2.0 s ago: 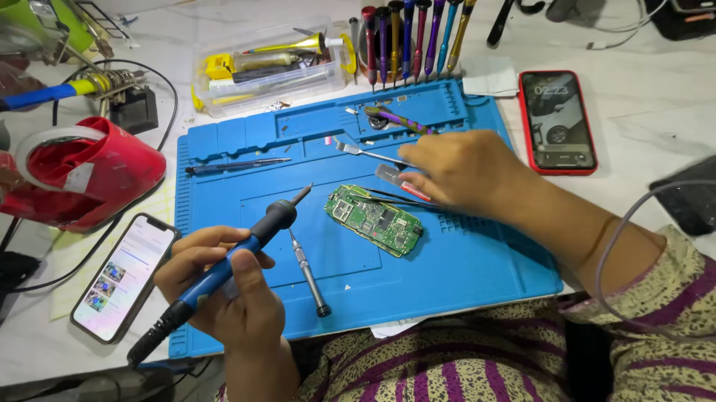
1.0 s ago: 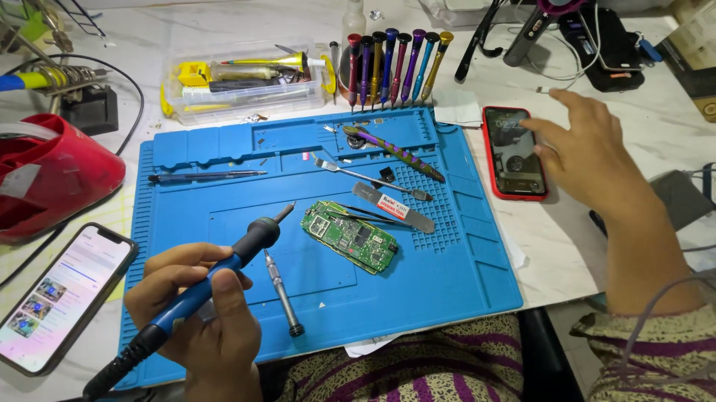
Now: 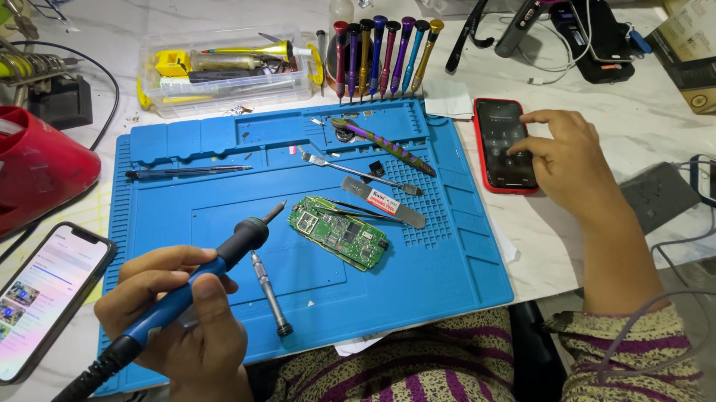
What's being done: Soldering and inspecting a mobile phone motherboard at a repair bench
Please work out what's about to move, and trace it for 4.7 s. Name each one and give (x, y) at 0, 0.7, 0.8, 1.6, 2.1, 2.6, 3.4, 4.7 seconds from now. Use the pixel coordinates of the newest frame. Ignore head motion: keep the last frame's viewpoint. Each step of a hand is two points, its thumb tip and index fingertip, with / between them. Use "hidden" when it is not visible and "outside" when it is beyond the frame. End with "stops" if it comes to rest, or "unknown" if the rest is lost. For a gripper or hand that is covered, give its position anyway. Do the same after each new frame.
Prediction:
right hand: (550, 156)/(514, 151) (552, 152)/(523, 153) (559, 149)/(528, 143) (551, 150)/(509, 127) (552, 145)/(513, 120) (550, 144)/(520, 116) (556, 148)/(529, 103) (548, 144)/(524, 124)

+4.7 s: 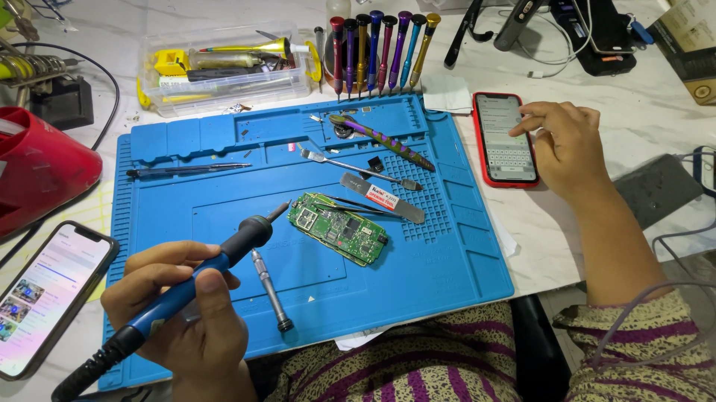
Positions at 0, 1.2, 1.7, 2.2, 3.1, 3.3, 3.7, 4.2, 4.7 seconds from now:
right hand: (548, 137)/(523, 118) (552, 134)/(533, 109) (532, 122)/(500, 88) (517, 118)/(484, 87) (533, 123)/(500, 85) (531, 125)/(497, 90) (542, 122)/(512, 95) (551, 129)/(517, 115) (519, 119)/(491, 91)

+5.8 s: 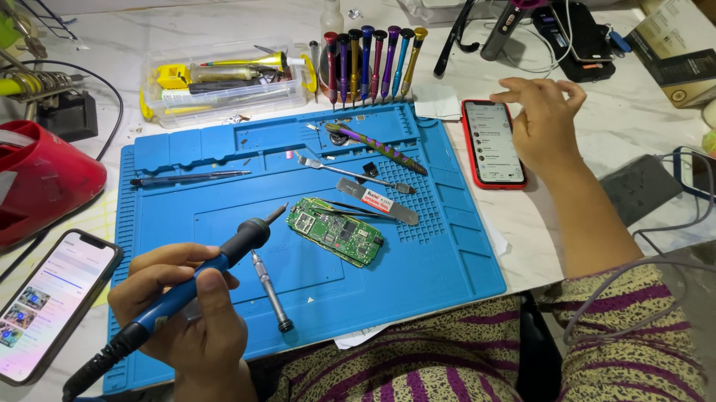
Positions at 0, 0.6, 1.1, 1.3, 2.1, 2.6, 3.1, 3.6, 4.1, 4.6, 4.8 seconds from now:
right hand: (529, 121)/(503, 86) (536, 132)/(503, 124) (535, 128)/(505, 121) (534, 127)/(506, 122) (537, 131)/(504, 122) (542, 121)/(513, 112) (534, 135)/(502, 121) (539, 131)/(511, 116) (540, 132)/(510, 117) (525, 140)/(490, 141) (528, 139)/(492, 133)

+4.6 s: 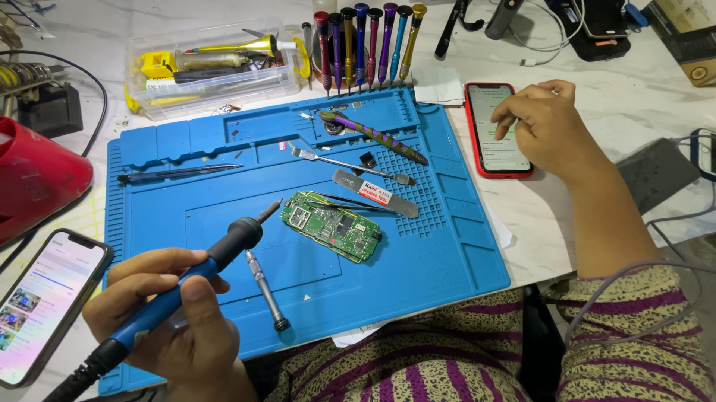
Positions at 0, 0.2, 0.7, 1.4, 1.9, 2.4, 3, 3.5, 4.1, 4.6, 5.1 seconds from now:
right hand: (532, 125)/(495, 126) (536, 123)/(497, 117) (535, 122)/(495, 116) (542, 118)/(512, 102) (568, 110)/(539, 92) (592, 127)/(554, 125) (571, 142)/(540, 132) (567, 144)/(538, 137) (566, 144)/(535, 136) (563, 145)/(533, 141) (550, 166)/(513, 167)

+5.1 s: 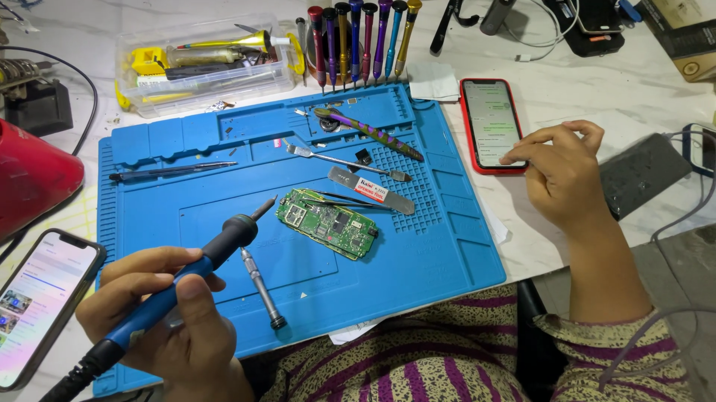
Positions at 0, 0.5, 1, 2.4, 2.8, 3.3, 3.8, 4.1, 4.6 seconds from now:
right hand: (544, 162)/(507, 164) (537, 165)/(500, 165) (540, 153)/(513, 141) (528, 154)/(501, 137) stops

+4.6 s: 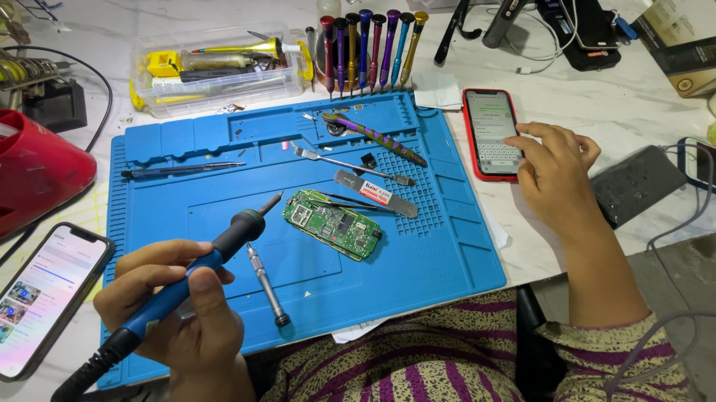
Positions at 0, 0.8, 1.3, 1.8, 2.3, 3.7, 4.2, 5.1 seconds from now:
left hand: (200, 270)/(164, 272) (197, 276)/(158, 282) (198, 279)/(159, 281) (198, 281)/(158, 283) (196, 281)/(158, 283) (216, 258)/(183, 269) (213, 259)/(192, 261) (225, 248)/(208, 248)

